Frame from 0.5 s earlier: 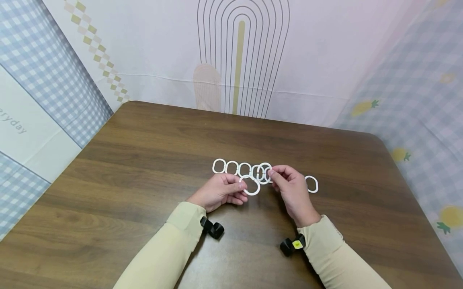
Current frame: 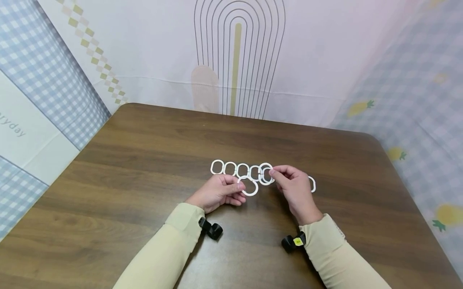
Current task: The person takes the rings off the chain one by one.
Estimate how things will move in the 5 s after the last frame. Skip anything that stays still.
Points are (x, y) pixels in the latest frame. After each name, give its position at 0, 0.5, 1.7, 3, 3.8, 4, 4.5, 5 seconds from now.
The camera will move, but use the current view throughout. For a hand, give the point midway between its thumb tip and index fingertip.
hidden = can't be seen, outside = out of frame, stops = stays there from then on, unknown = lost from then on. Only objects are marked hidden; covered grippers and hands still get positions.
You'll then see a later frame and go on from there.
white plastic ring: (265, 173) (281, 171) (307, 180) (319, 185) stops
right hand: (272, 171) (287, 168) (312, 177) (324, 184) stops

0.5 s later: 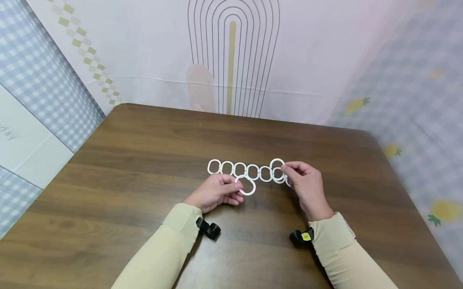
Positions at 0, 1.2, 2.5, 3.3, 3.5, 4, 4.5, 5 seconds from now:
white plastic ring: (278, 169) (304, 179) (316, 183) stops
right hand: (284, 166) (309, 175) (321, 182) (326, 183) (326, 183) (326, 185) (323, 184) (328, 176)

